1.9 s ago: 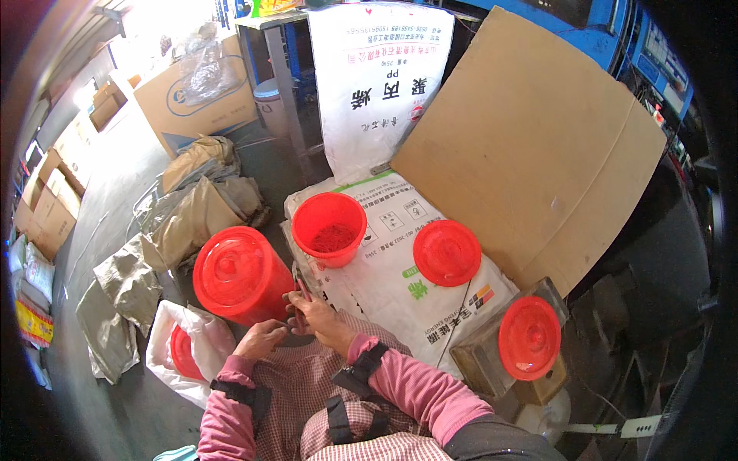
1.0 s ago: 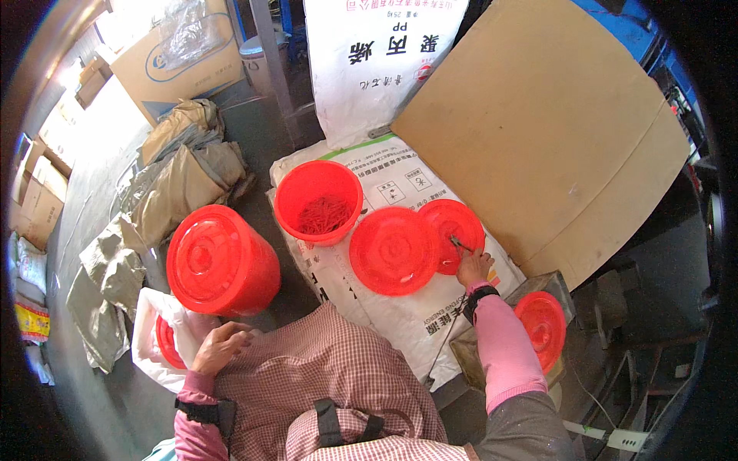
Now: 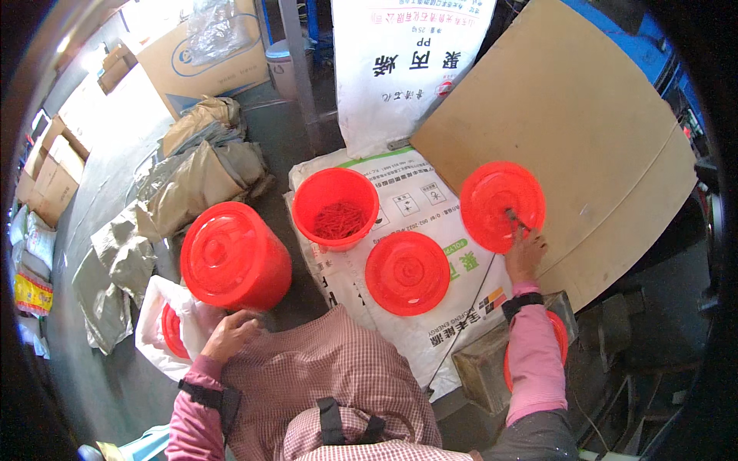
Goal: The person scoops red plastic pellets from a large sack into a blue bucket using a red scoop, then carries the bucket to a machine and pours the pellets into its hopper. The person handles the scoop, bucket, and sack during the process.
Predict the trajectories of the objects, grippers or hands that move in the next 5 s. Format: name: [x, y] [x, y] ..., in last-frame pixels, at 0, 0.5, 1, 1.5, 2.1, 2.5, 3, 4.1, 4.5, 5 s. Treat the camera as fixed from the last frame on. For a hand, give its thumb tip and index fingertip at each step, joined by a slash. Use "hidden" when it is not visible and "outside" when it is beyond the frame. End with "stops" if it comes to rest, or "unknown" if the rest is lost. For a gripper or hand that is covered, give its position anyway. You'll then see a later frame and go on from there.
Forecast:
red plastic lid: [503, 206] [308, 236] [282, 217] [323, 197] [230, 234] [223, 248] [215, 255] hidden hidden hidden
cutting pliers: [517, 221] [363, 236] [340, 218] [337, 252] [435, 259] [446, 306] hidden hidden hidden hidden
left hand: [256, 321]/[263, 319] [282, 245]/[297, 228] [295, 259]/[294, 239] [316, 238]/[327, 209] [210, 258]/[211, 246] [197, 277]/[179, 277] [233, 259]/[221, 237] outside outside outside
right hand: [517, 240]/[522, 228] [375, 272]/[369, 243] [357, 253]/[349, 224] [337, 225]/[332, 238] [423, 265]/[424, 267] [428, 320]/[451, 307] [354, 337]/[348, 306] [185, 383]/[183, 373] [104, 384]/[113, 381] [110, 429]/[126, 431]

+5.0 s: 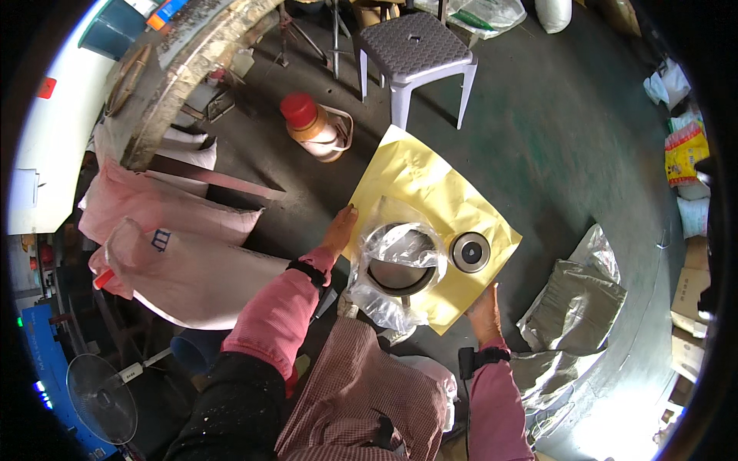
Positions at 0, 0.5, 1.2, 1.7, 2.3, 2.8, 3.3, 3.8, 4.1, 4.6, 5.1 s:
yellow sheet: [427, 227] [430, 227] [447, 249] [485, 285] [520, 338] [515, 344] [510, 331] [510, 331] hidden hidden hidden
metal pot with clear plastic bag: [399, 260] [394, 262] [410, 282] [451, 320] [488, 372] [490, 372] [517, 375] hidden hidden hidden hidden
small round metal lid: [470, 251] [465, 254] [481, 278] [516, 332] [542, 388] [543, 390] [564, 391] hidden hidden hidden hidden
low stool with red cover: hidden hidden hidden hidden hidden hidden [243, 379] [243, 379] [243, 379] [230, 389] [239, 393]
left hand: [355, 210]/[354, 205] [353, 202]/[370, 209] [366, 213]/[382, 221] [421, 249]/[432, 257] [472, 296]/[478, 306] [466, 292]/[447, 276] [299, 341]/[293, 333] [195, 355]/[204, 349] [231, 390]/[241, 387] [233, 386]/[238, 386] [243, 359]/[243, 360]
right hand: [495, 283]/[477, 277] [478, 272]/[461, 269] [485, 287]/[473, 286] [496, 328]/[485, 327] [522, 373]/[510, 363] [520, 396]/[518, 388] [452, 416]/[455, 408] [214, 288]/[228, 272] [80, 302]/[88, 285] [94, 274]/[111, 265] [97, 279]/[103, 269]

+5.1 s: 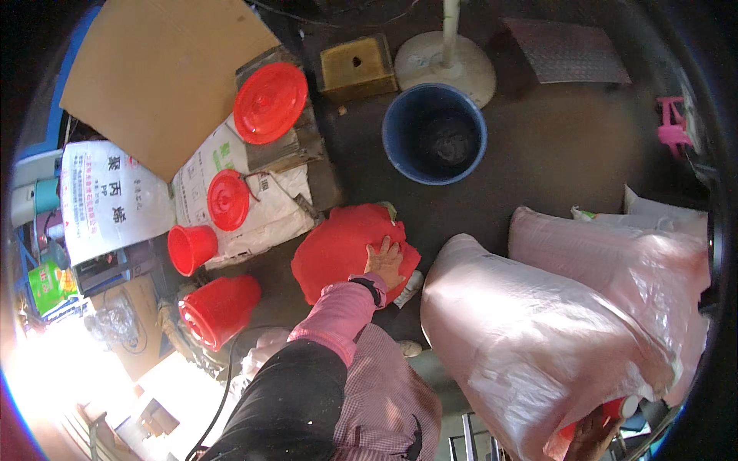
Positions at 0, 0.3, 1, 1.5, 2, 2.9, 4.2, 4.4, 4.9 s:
low stool with red cover: [352, 252] [297, 289] [293, 430] stops
blue bucket: [435, 134] [435, 134] [440, 126] [457, 187] [544, 458] [579, 456] [497, 343] [501, 354] [523, 383]
red scoop: [611, 410] [605, 419] [578, 444] [580, 400] [528, 389] [532, 393] [542, 351] [549, 353] [568, 381]
left hand: [401, 279]/[398, 253] [343, 299]/[334, 284] [413, 155]/[410, 161] [364, 218]/[365, 199] [347, 437]/[371, 392] [576, 388]/[623, 352] [407, 327]/[416, 270] [414, 333]/[425, 285] [441, 353]/[463, 276]
right hand: [617, 418]/[614, 406] [614, 420]/[610, 407] outside [533, 446]/[539, 439] [479, 416]/[497, 399] [478, 417]/[507, 405] [506, 369]/[513, 364] [513, 370]/[509, 363] [519, 407]/[517, 402]

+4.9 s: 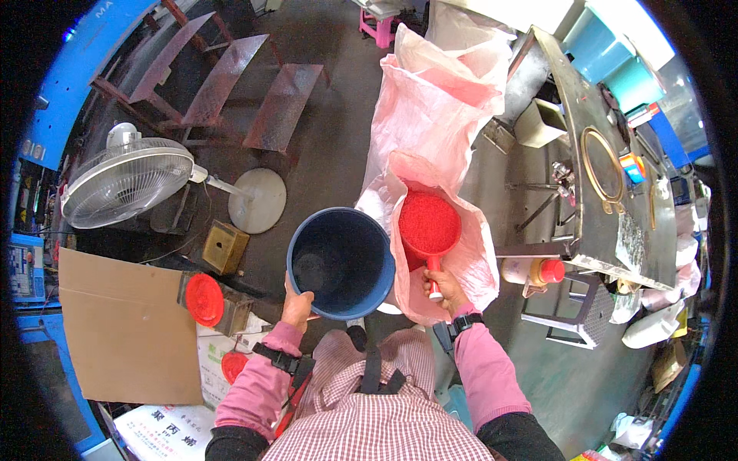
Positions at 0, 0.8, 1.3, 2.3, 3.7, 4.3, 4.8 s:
blue bucket: [340, 264] [336, 255] [344, 246] [346, 248] [345, 253] [337, 254] [347, 254]
red scoop: [429, 226] [392, 260] [356, 252] [431, 220] [442, 244] [389, 255] [355, 254]
left hand: [312, 296]/[292, 269] [331, 281]/[299, 260] [341, 265]/[308, 245] [329, 260]/[298, 251] [327, 280]/[298, 262] [338, 275]/[303, 262] [336, 278]/[304, 263]
right hand: [426, 270]/[425, 270] [416, 322]/[415, 309] [390, 279]/[382, 257] [444, 255]/[451, 243] [447, 296]/[441, 287] [416, 308]/[417, 294] [395, 289]/[390, 269]

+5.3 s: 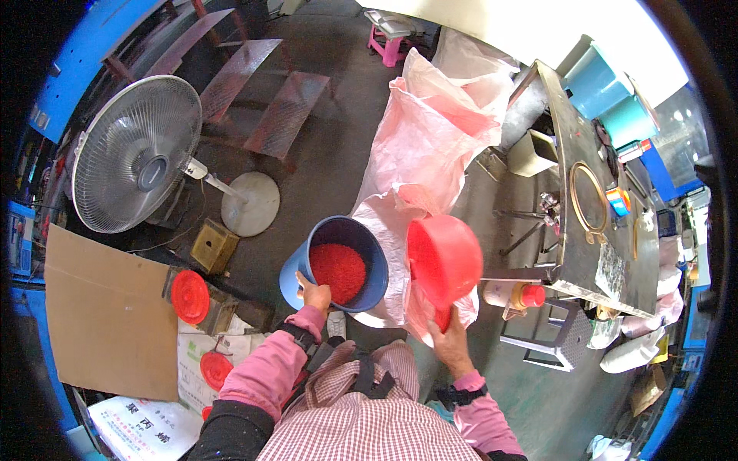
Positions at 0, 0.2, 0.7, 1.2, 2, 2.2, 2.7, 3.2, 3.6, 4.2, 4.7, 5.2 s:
blue bucket: [338, 265] [338, 265] [338, 266] [306, 284] [370, 128] [415, 112] [445, 135] [435, 127] stops
red scoop: [444, 258] [446, 272] [419, 256] [413, 260] [432, 276] [435, 283] [474, 239] [471, 134] [456, 128] [474, 214] [421, 243] [372, 263]
left hand: [324, 289]/[293, 272] [325, 287]/[293, 272] [318, 296]/[290, 277] [279, 323]/[272, 302] [320, 164]/[320, 161] [379, 137]/[379, 135] [418, 155]/[406, 139] [416, 145]/[405, 130] [405, 157]/[395, 148] [387, 266]/[388, 264] [338, 271]/[346, 270] [337, 282]/[344, 280]
right hand: [430, 324]/[449, 300] [443, 323]/[460, 302] [418, 281]/[426, 273] [389, 290]/[385, 288] [426, 332]/[425, 319] [429, 342]/[428, 328] [447, 308]/[444, 292] [467, 172]/[470, 178] [459, 166]/[469, 153] [473, 284]/[488, 259] [428, 267]/[433, 263] [370, 292]/[373, 288]

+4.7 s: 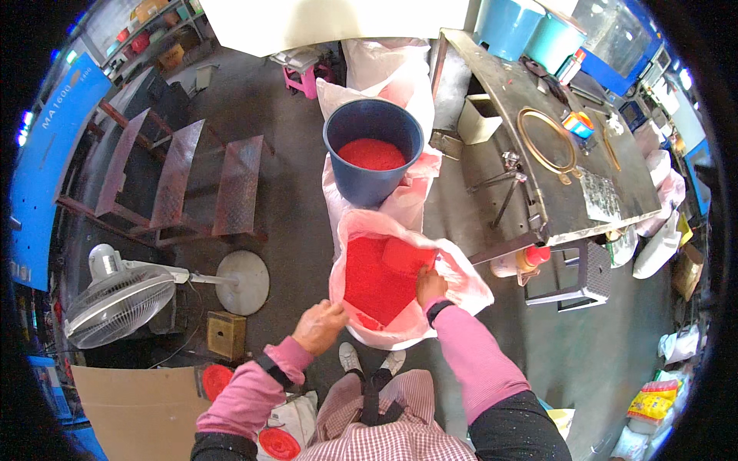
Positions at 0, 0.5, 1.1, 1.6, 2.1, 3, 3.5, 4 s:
red scoop: [407, 258] [369, 297] [381, 289] [403, 295] [410, 179] [427, 117] [406, 264] [379, 280]
right hand: [423, 278]/[426, 272] [378, 325]/[380, 319] [419, 332]/[413, 322] [443, 348]/[434, 331] [455, 246]/[443, 236] [432, 173]/[446, 144] [424, 294]/[425, 274] [373, 308]/[379, 295]

